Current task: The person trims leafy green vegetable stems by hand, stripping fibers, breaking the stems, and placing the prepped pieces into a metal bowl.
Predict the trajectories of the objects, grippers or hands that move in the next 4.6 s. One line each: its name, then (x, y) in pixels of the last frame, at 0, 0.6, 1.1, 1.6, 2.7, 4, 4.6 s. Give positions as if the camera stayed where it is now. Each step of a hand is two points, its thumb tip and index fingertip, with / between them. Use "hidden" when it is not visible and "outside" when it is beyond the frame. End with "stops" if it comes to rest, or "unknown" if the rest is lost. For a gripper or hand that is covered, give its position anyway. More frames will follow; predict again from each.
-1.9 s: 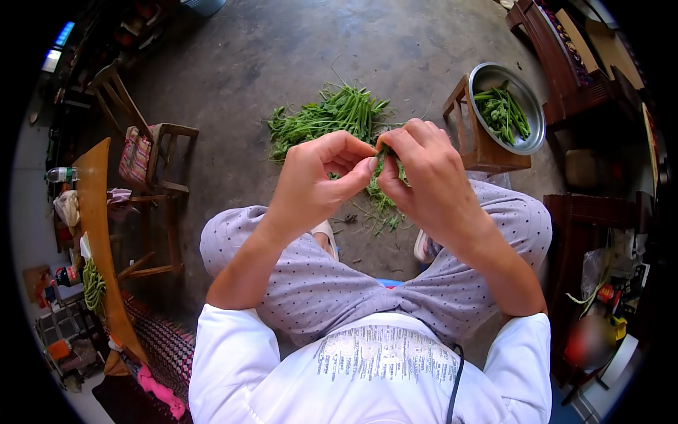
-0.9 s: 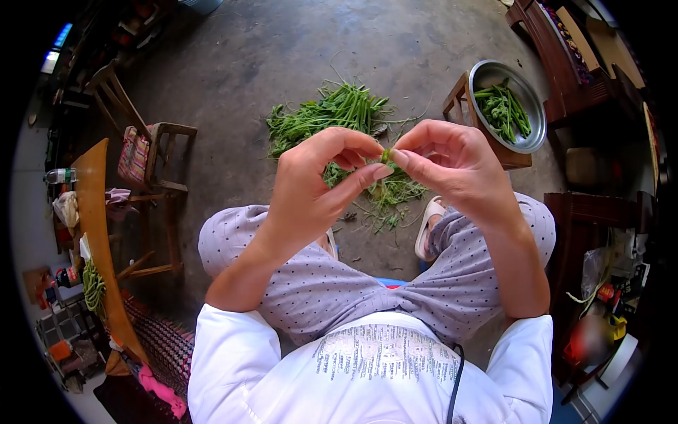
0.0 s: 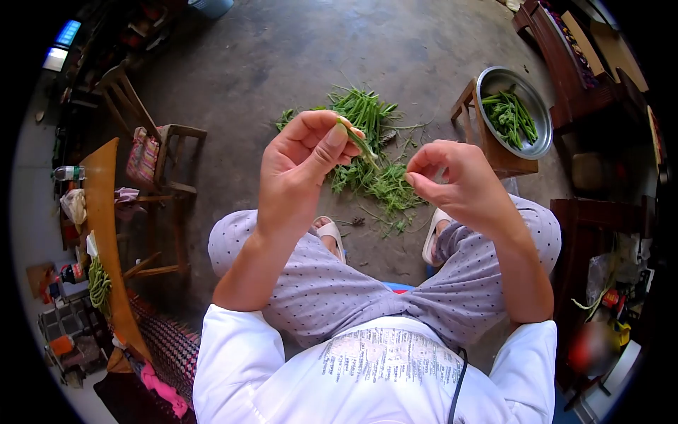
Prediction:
short green stem with leaf: (358, 141) (374, 142) (386, 154) (385, 154) (366, 159) (371, 155) (369, 152)
left hand: (335, 133)/(343, 120) (347, 134)/(355, 126) (373, 156)/(374, 144) (373, 156)/(382, 144) (352, 133)/(357, 128) (358, 138)/(364, 130) (366, 142)/(365, 130)
right hand: (410, 178)/(412, 175) (397, 158)/(391, 148) (403, 163)/(403, 151) (402, 156)/(393, 151) (401, 186)/(401, 175) (391, 167)/(390, 157) (393, 168)/(390, 155)

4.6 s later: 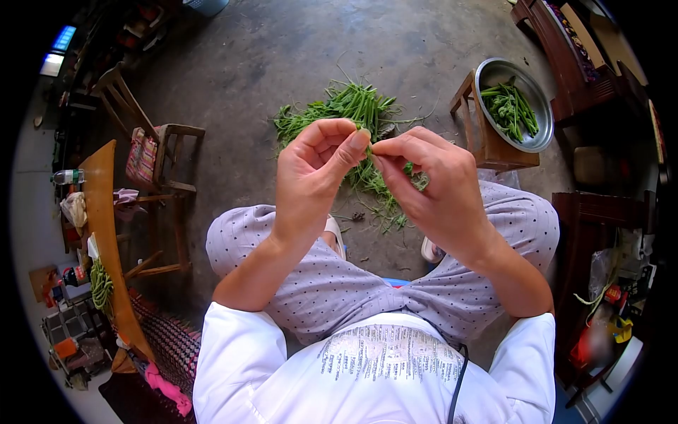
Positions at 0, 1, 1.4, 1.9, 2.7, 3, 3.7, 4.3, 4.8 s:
short green stem with leaf: (368, 146) (376, 160) (373, 157) (402, 168) (402, 168) (408, 176) (419, 103) hidden hidden
long leafy green shoot: hidden hidden hidden hidden hidden hidden (353, 130) (407, 93) (397, 76)
thin green tendril: hidden hidden hidden hidden hidden hidden hidden (424, 71) (448, 53)
left hand: (357, 138)/(357, 125) (359, 145)/(371, 148) (354, 145)/(370, 142) (356, 136)/(365, 121) (386, 180)/(398, 157) (399, 208)/(398, 192) (366, 134)/(362, 132) (405, 91)/(406, 92) (363, 3)/(375, 7)
right hand: (385, 164)/(382, 151) (420, 129)/(422, 121) (419, 127)/(425, 126) (409, 140)/(408, 136) (480, 92)/(476, 79) (472, 98)/(468, 89) (457, 94)/(451, 83) (462, 69)/(458, 65) (390, 114)/(381, 120)

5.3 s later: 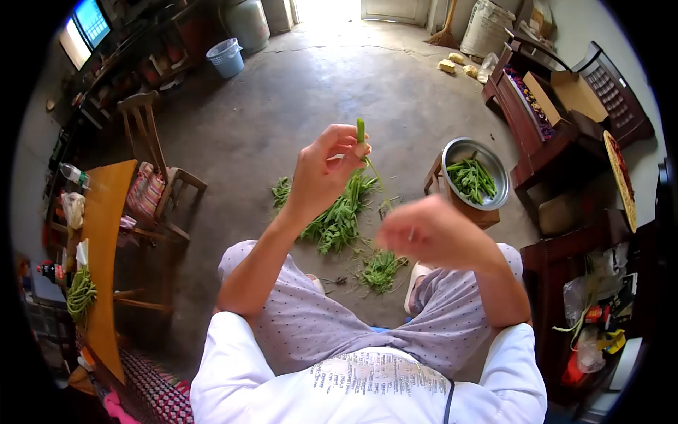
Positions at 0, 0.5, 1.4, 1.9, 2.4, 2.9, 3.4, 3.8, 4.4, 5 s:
long leafy green shoot: (361, 154) (384, 155) (395, 155) (388, 163) (378, 163) (403, 165) (403, 168) (402, 177) (376, 171) (397, 177)
left hand: (361, 146)/(362, 139) (375, 158)/(379, 148) (389, 150)/(390, 145) (362, 134)/(372, 134) (375, 145)/(381, 143) (400, 170)/(402, 159) (399, 165)/(399, 156) (383, 149)/(394, 152) (357, 135)/(367, 135) (393, 168)/(396, 163)
right hand: (388, 242)/(386, 233) (405, 154)/(399, 149) (412, 150)/(404, 149) (428, 156)/(426, 155) (423, 176)/(425, 173) (417, 161)/(413, 159) (415, 149)/(407, 149) (412, 157)/(410, 149) (415, 195)/(414, 193) (418, 156)/(416, 157)

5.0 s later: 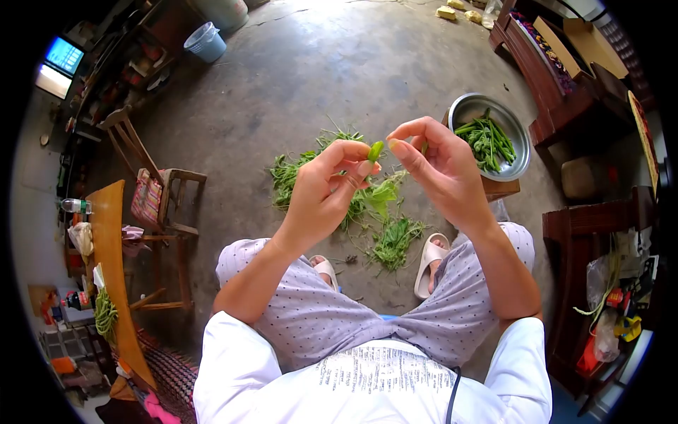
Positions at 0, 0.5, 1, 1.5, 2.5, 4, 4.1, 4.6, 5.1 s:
long leafy green shoot: (373, 175) (375, 169) (378, 167) (362, 164) (228, 161) (297, 202) (306, 200) (314, 198) (323, 192)
left hand: (366, 163)/(371, 155) (366, 162)/(369, 151) (363, 156)/(369, 148) (356, 148)/(352, 136) (154, 162)/(159, 144) (298, 173)/(280, 159) (309, 173)/(293, 160) (319, 170)/(309, 155) (326, 168)/(307, 156)
right hand: (396, 147)/(397, 145) (392, 143)/(390, 150) (387, 140)/(383, 151) (391, 140)/(391, 152) (428, 206)/(430, 206) (326, 206)/(326, 195) (320, 210)/(319, 197) (335, 202)/(330, 193) (336, 180)/(335, 184)

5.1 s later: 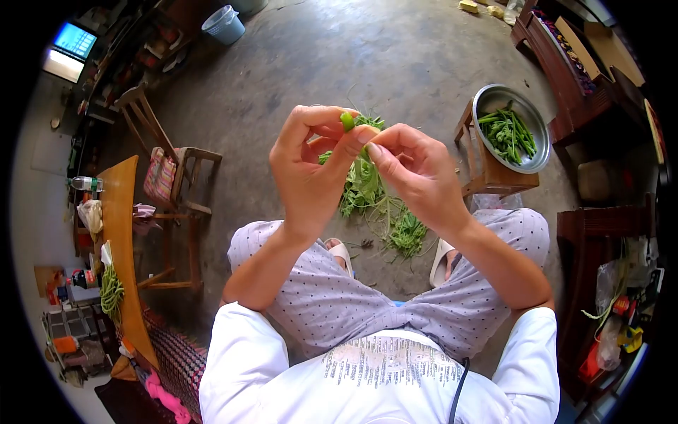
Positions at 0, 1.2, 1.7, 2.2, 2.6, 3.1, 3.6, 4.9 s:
long leafy green shoot: (360, 159) (381, 174) (334, 158) (368, 160) (374, 163) (376, 170) (380, 169) (394, 191)
thin green tendril: hidden (480, 98) (522, 91) (420, 112) (419, 116) (425, 111) hidden hidden
left hand: (366, 132)/(348, 119) (395, 162)/(390, 165) (358, 145)/(350, 150) (410, 134)/(413, 127) (412, 134)/(421, 131) (410, 138)/(416, 137) (402, 125)/(411, 131) (368, 106)/(387, 142)
right hand: (374, 148)/(371, 153) (521, 61)/(509, 52) (561, 66)/(552, 56) (434, 80)/(421, 84) (430, 83)/(423, 86) (441, 96)/(440, 91) (538, 103)/(540, 92) (396, 151)/(396, 155)

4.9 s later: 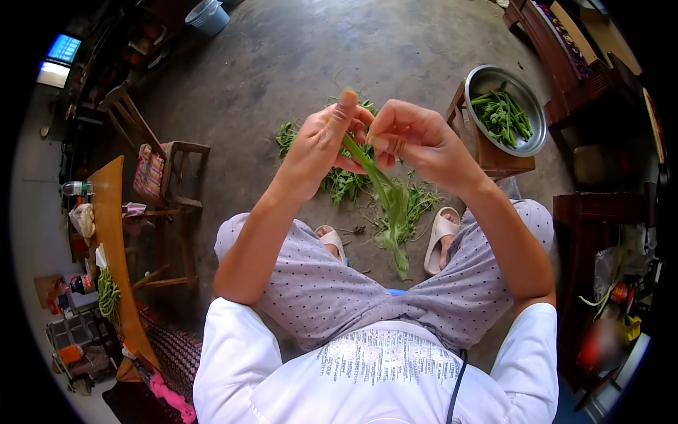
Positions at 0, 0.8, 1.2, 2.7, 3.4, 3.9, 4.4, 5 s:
long leafy green shoot: (378, 180) (371, 124) (345, 131) (356, 139) (367, 135) (372, 124) (325, 112) (290, 142)
left hand: (346, 88)/(371, 127) (349, 115)/(344, 96) (294, 106)/(288, 86) (312, 126)/(305, 116) (340, 133)/(329, 123) (328, 113)/(316, 108) (264, 111)/(255, 98) (255, 143)/(229, 99)
right hand: (379, 136)/(379, 140) (387, 98)/(382, 102) (397, 144)/(399, 147) (370, 154)/(368, 137) (367, 148)/(380, 132) (368, 142)/(382, 131) (437, 153)/(438, 150) (427, 165)/(421, 155)

